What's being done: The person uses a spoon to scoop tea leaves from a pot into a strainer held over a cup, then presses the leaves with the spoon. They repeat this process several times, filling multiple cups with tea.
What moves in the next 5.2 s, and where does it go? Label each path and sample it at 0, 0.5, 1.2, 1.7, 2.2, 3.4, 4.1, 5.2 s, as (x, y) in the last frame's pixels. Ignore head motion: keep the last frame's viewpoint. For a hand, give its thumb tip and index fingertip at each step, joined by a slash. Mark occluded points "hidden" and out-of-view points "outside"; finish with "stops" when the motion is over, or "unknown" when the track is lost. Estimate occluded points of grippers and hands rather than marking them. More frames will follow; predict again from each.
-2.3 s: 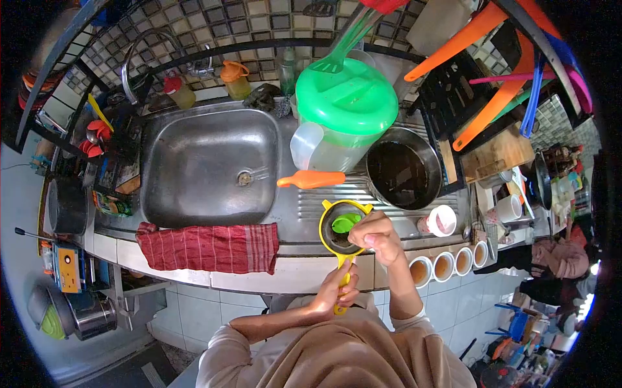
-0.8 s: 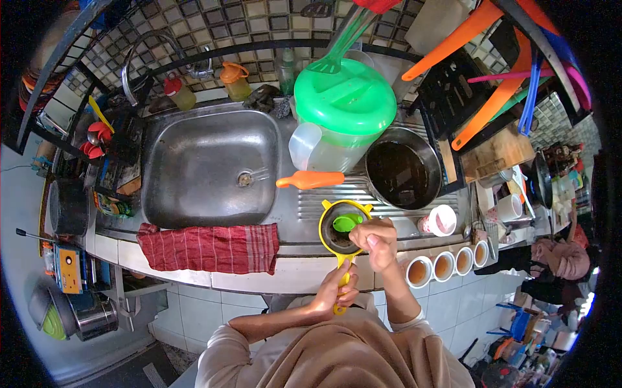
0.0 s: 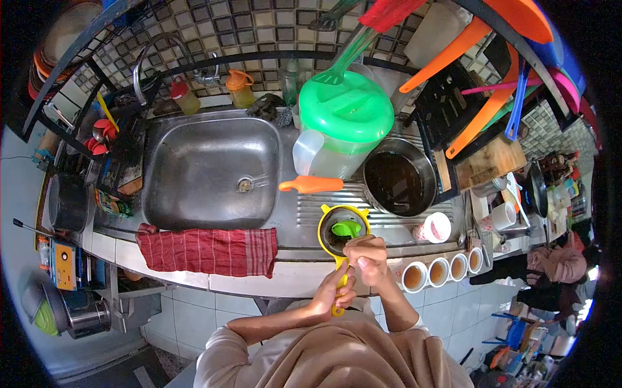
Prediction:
yellow mesh strainer: (343, 245) (342, 245) (344, 244) (356, 244) (343, 250) stops
green plastic spoon: (353, 233) (353, 229) (355, 231) (376, 228) (360, 228) (348, 242) (353, 240) (352, 236)
left hand: (343, 262)/(350, 276) (343, 261)/(350, 276) (344, 261)/(352, 275) (364, 267)/(370, 276) (347, 265)/(353, 278) stops
right hand: (360, 260)/(361, 263) (371, 243)/(372, 253) (377, 249)/(373, 256) (430, 261)/(413, 265) (387, 271)/(380, 270) (369, 280)/(367, 280) (374, 276)/(373, 278) (372, 244)/(375, 253)

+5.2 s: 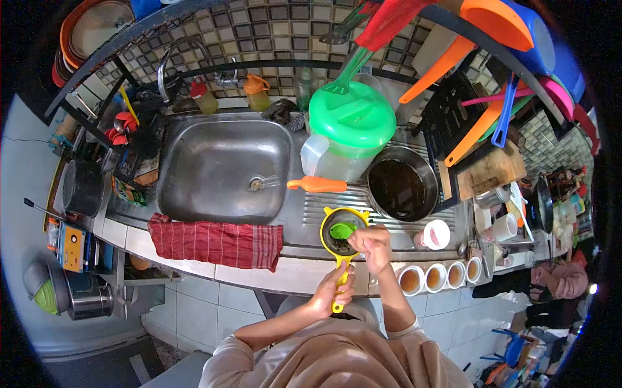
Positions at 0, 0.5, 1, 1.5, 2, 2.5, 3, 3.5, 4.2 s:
right hand: (367, 240)/(371, 250) (359, 242)/(364, 249) (353, 237)/(357, 245) stops

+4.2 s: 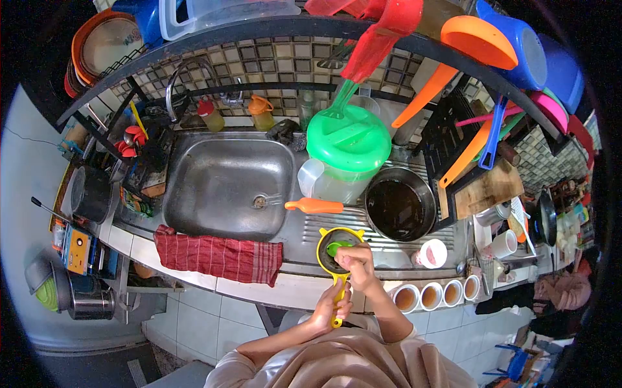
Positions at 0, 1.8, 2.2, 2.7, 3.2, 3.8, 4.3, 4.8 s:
left hand: (338, 279)/(349, 290) (337, 280)/(348, 290) (338, 280)/(348, 290) (338, 280)/(348, 290) (337, 280)/(348, 291) (339, 279)/(348, 290) (340, 279)/(347, 293) (339, 277)/(340, 300)

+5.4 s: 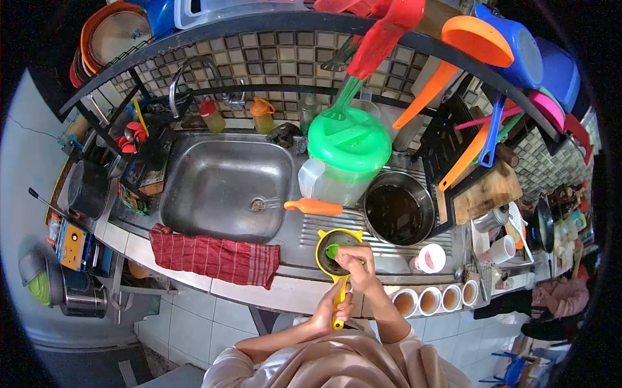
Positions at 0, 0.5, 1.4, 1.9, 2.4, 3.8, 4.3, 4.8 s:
green plastic spoon: (335, 252) (334, 253) (332, 252) (337, 253) (339, 252) (441, 242) (425, 219) (415, 219)
left hand: (338, 279)/(340, 304) (338, 282)/(346, 294) stops
right hand: (343, 257)/(346, 262) (340, 259)/(340, 266) (339, 257)/(346, 264) (343, 261)/(339, 263) (344, 264)/(344, 268) (468, 258)/(465, 259) (428, 204)/(424, 213) (410, 218)/(415, 222)

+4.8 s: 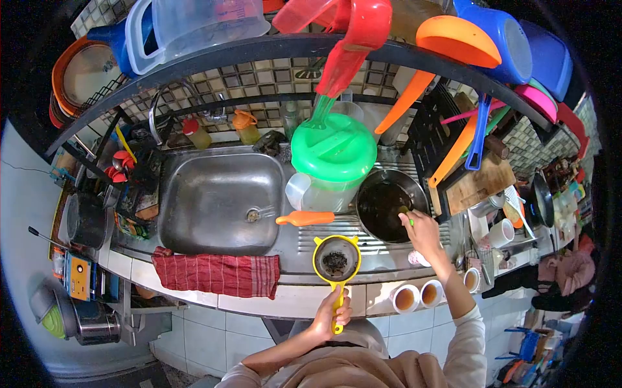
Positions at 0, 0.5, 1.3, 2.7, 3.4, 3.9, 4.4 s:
green plastic spoon: (408, 216) (394, 225) (389, 217) stops
right hand: (403, 217)/(408, 220) (407, 216)/(402, 224) (407, 220)/(399, 221) (414, 214)/(405, 214) stops

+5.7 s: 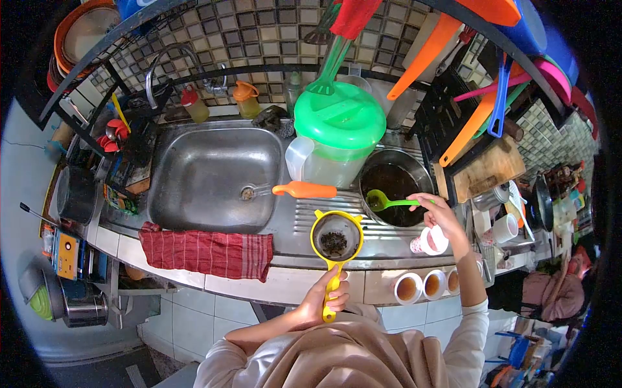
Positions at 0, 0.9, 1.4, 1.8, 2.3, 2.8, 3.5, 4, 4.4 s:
green plastic spoon: (396, 203) (408, 184) (403, 197) (393, 201) (394, 201) (397, 196) (397, 206) (392, 201) (404, 181)
right hand: (420, 198)/(411, 199) (426, 192)/(419, 189) (416, 202)/(409, 198) (422, 195)/(412, 195) (422, 195)/(412, 195) (416, 201)/(409, 197) (413, 202)/(404, 202) (422, 197)/(412, 196) (421, 196)/(414, 189)

